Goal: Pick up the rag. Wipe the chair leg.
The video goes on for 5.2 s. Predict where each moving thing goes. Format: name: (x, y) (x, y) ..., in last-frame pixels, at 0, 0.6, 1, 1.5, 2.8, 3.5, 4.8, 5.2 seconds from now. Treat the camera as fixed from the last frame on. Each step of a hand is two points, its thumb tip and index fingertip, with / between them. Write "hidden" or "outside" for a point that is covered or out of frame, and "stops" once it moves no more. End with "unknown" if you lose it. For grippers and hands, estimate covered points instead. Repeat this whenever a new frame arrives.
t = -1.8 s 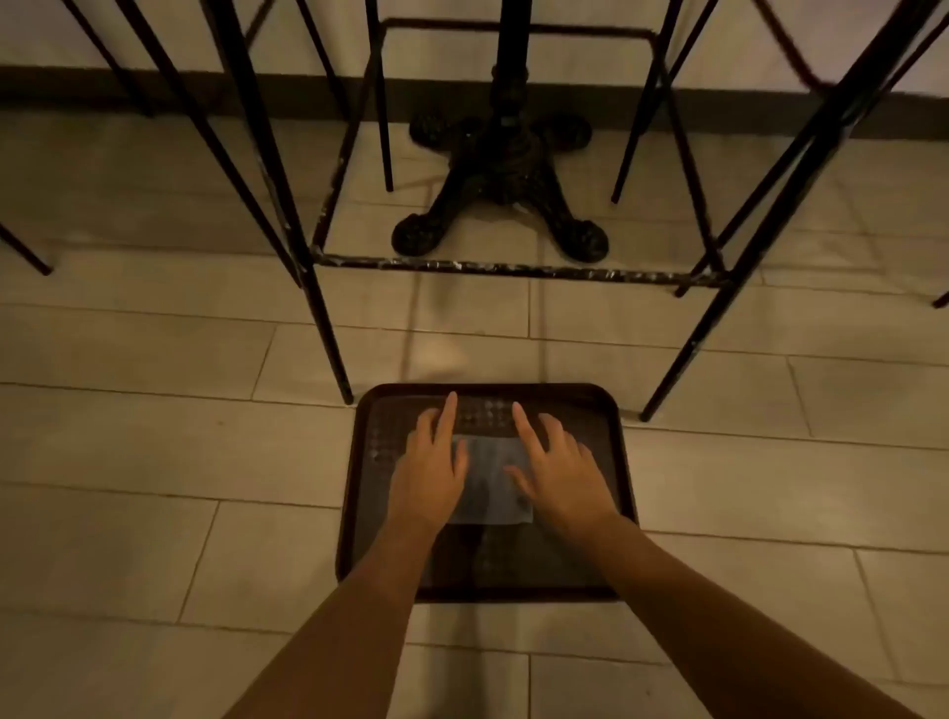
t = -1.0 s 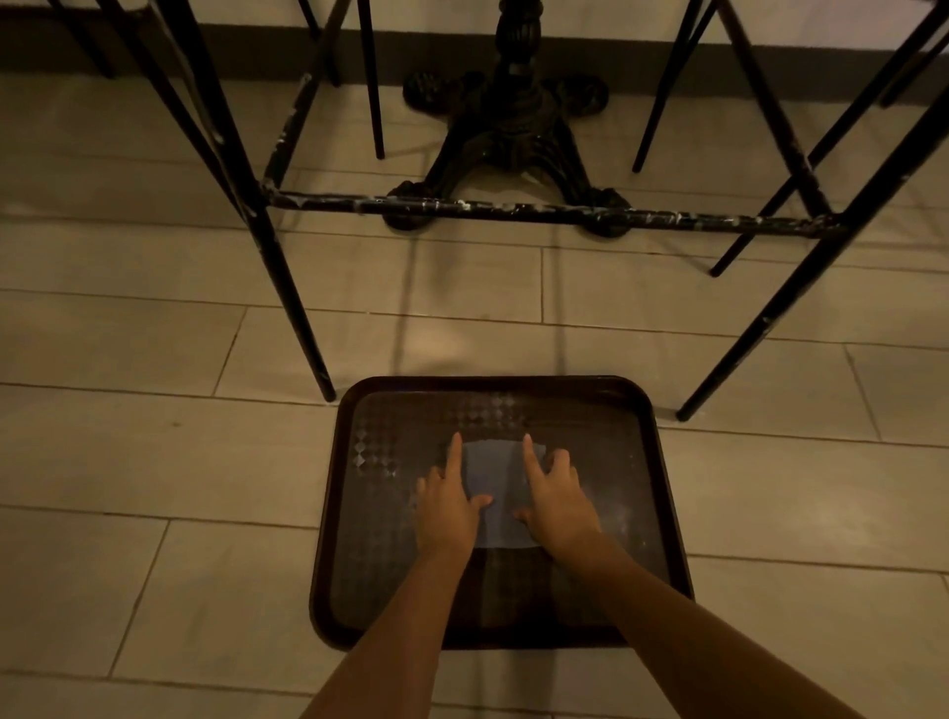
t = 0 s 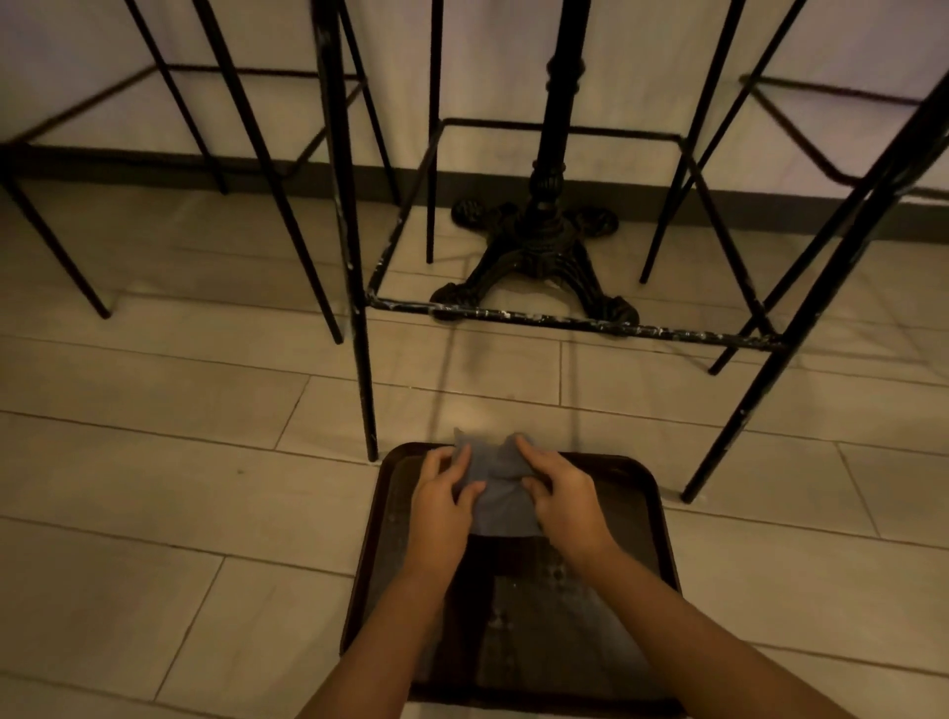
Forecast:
gray rag: (498, 483) (379, 233) outside outside outside outside outside outside
left hand: (476, 478)/(467, 439) (359, 261)/(306, 191) (304, 43)/outside outside outside outside outside outside
right hand: (530, 480)/(520, 437) (454, 224)/(458, 160) outside outside outside outside outside outside

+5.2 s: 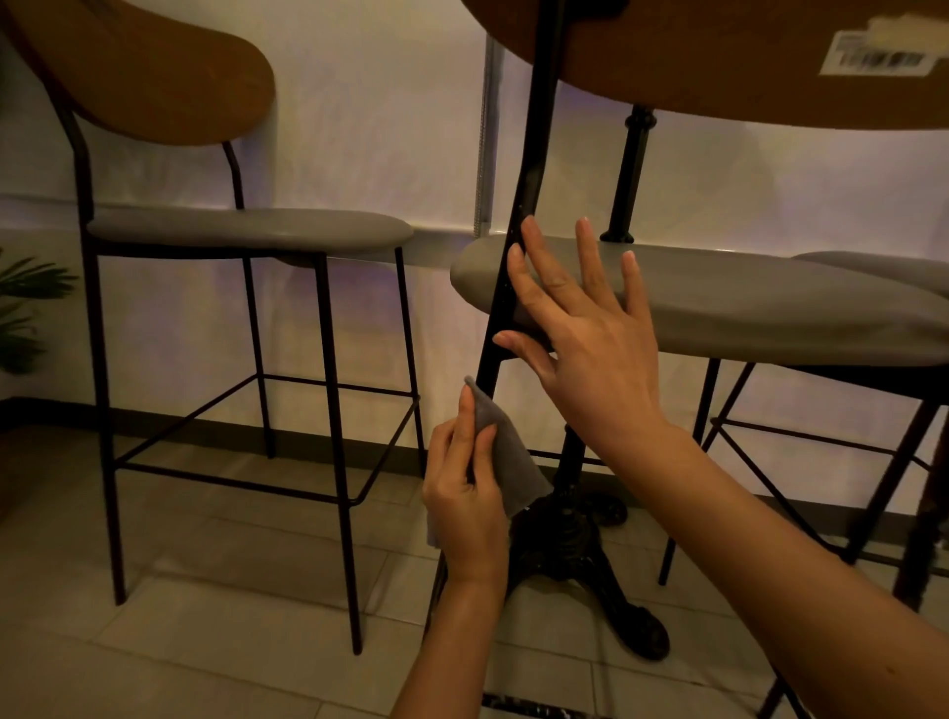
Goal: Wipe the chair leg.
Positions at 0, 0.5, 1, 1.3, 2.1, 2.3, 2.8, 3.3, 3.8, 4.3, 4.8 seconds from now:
gray rag: (500, 461) (503, 455) (502, 451) (489, 492) (487, 518) (490, 499) (484, 533) (481, 542) (483, 546) (476, 580) (471, 576)
left hand: (487, 428)/(462, 383) (487, 419)/(468, 382) (486, 411)/(468, 373) (474, 460)/(464, 428) (472, 491)/(453, 452) (476, 471)/(456, 432) (469, 507)/(450, 466) (466, 517)/(450, 481) (469, 515)/(450, 484) (462, 548)/(448, 523) (460, 534)/(445, 502)
right hand: (505, 327)/(518, 245) (502, 327)/(516, 245) (501, 328)/(516, 247) (491, 339)/(513, 251) (473, 416)/(493, 330) (474, 412)/(495, 327) (472, 419)/(495, 327) (472, 418)/(496, 328) (470, 418)/(494, 330) (472, 417)/(494, 333) (516, 628)/(508, 562)

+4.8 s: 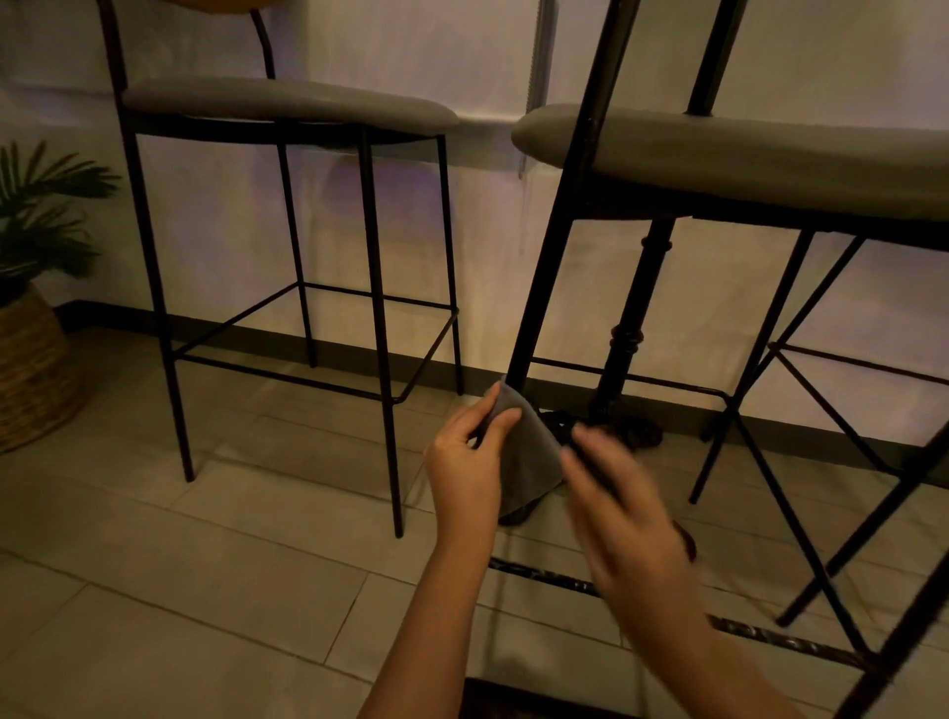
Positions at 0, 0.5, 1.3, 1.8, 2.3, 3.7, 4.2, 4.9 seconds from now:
gray rag: (523, 452) (531, 449) (524, 466) (524, 474) (503, 482) (478, 515) (473, 529) (469, 540)
left hand: (513, 412)/(498, 382) (516, 417)/(501, 386) (509, 438)/(494, 411) (508, 440)/(494, 415) (480, 444)/(495, 429) (447, 617)/(457, 567) (458, 602)/(453, 577) (457, 601)/(453, 583)
right hand: (570, 498)/(565, 437) (550, 359)/(556, 290) (530, 339)/(551, 253) (529, 341)/(550, 257) (524, 529)/(515, 462) (502, 505)/(472, 459) (504, 523)/(467, 501) (491, 528)/(469, 516)

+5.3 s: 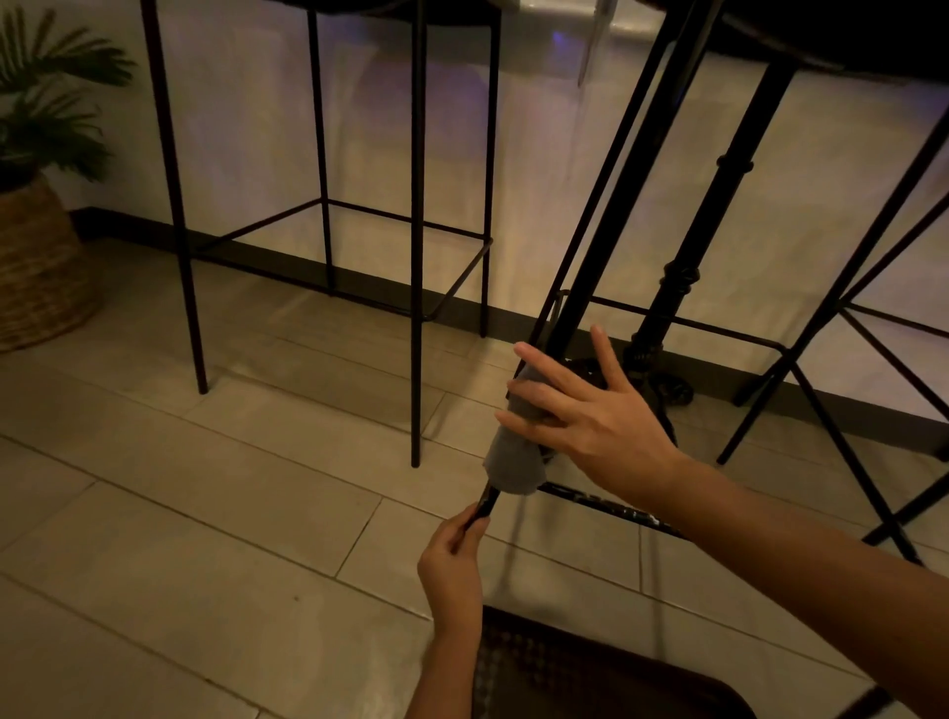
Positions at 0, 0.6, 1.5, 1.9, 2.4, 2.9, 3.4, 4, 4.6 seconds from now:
gray rag: (520, 437) (513, 431) (512, 444) (521, 433) (533, 437) (510, 468) (512, 478) (508, 483) (499, 489)
left hand: (484, 519)/(480, 503) (483, 520)/(480, 507) (471, 500)/(452, 466) (512, 463)/(499, 425) (517, 450)/(503, 420) (479, 482)/(500, 484) (505, 484)/(506, 430) (508, 478)/(498, 451) (500, 489)/(493, 462)
right hand: (559, 429)/(500, 402) (512, 433)/(505, 391) (531, 467)/(496, 407) (538, 433)/(515, 372) (540, 369)/(563, 282) (534, 381)/(558, 292) (535, 384)/(557, 295) (537, 383)/(556, 294) (524, 400)/(546, 314)

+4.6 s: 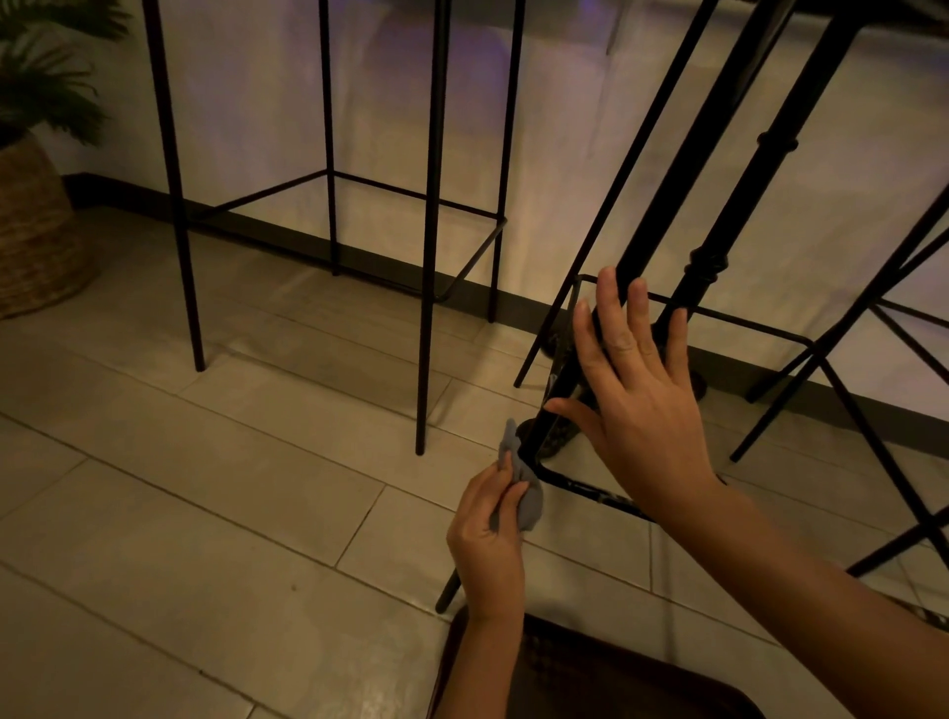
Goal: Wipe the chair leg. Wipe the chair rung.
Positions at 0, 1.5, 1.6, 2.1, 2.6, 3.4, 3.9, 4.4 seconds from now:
gray rag: (517, 485) (497, 524) (488, 541) (491, 539) (479, 564) (522, 479) (574, 474) (649, 461)
left hand: (519, 485)/(512, 455) (495, 528)/(484, 498) (486, 540)/(475, 513) (485, 542)/(474, 512) (473, 556)/(474, 544) (516, 464)/(503, 444) (549, 458)/(508, 404) (636, 457)/(616, 442)
right hand: (554, 390)/(584, 293) (542, 416)/(585, 308) (543, 415)/(585, 307) (541, 415)/(582, 309) (544, 417)/(580, 311) (538, 541)/(534, 470) (608, 430)/(597, 415) (676, 392)/(695, 368)

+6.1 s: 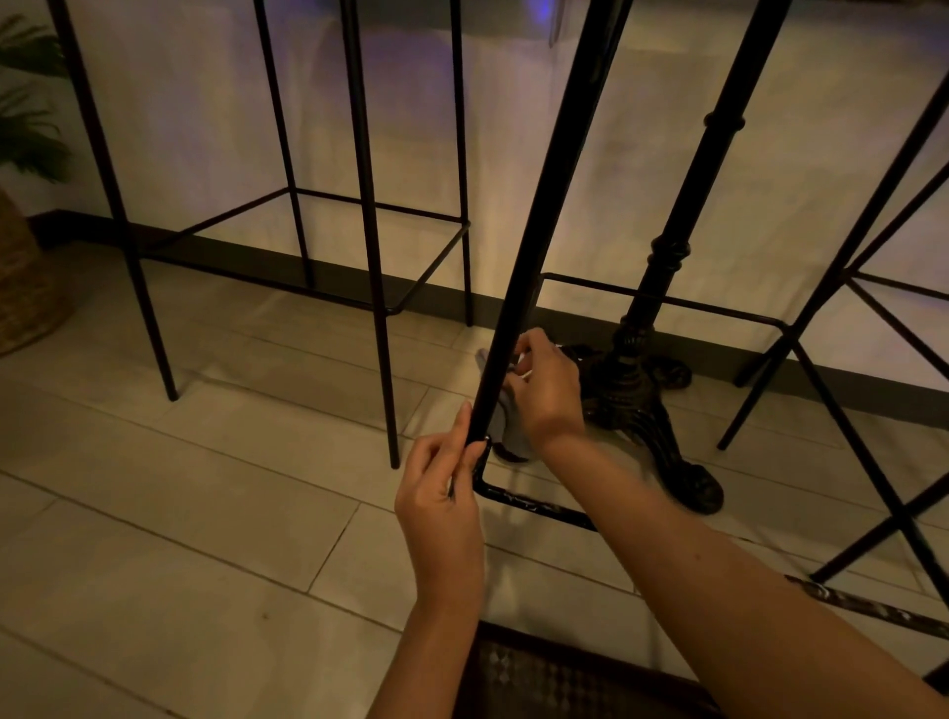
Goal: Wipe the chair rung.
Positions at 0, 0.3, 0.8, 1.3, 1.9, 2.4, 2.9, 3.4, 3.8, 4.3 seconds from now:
gray rag: (506, 408) (500, 416) (497, 431) (492, 423) (498, 397) (491, 420) (484, 445) (483, 456) (484, 458) (494, 488)
right hand: (510, 368)/(513, 356) (499, 390)/(497, 393) (489, 427)/(483, 407) (511, 395)/(507, 407) (504, 380)/(497, 367) unknown

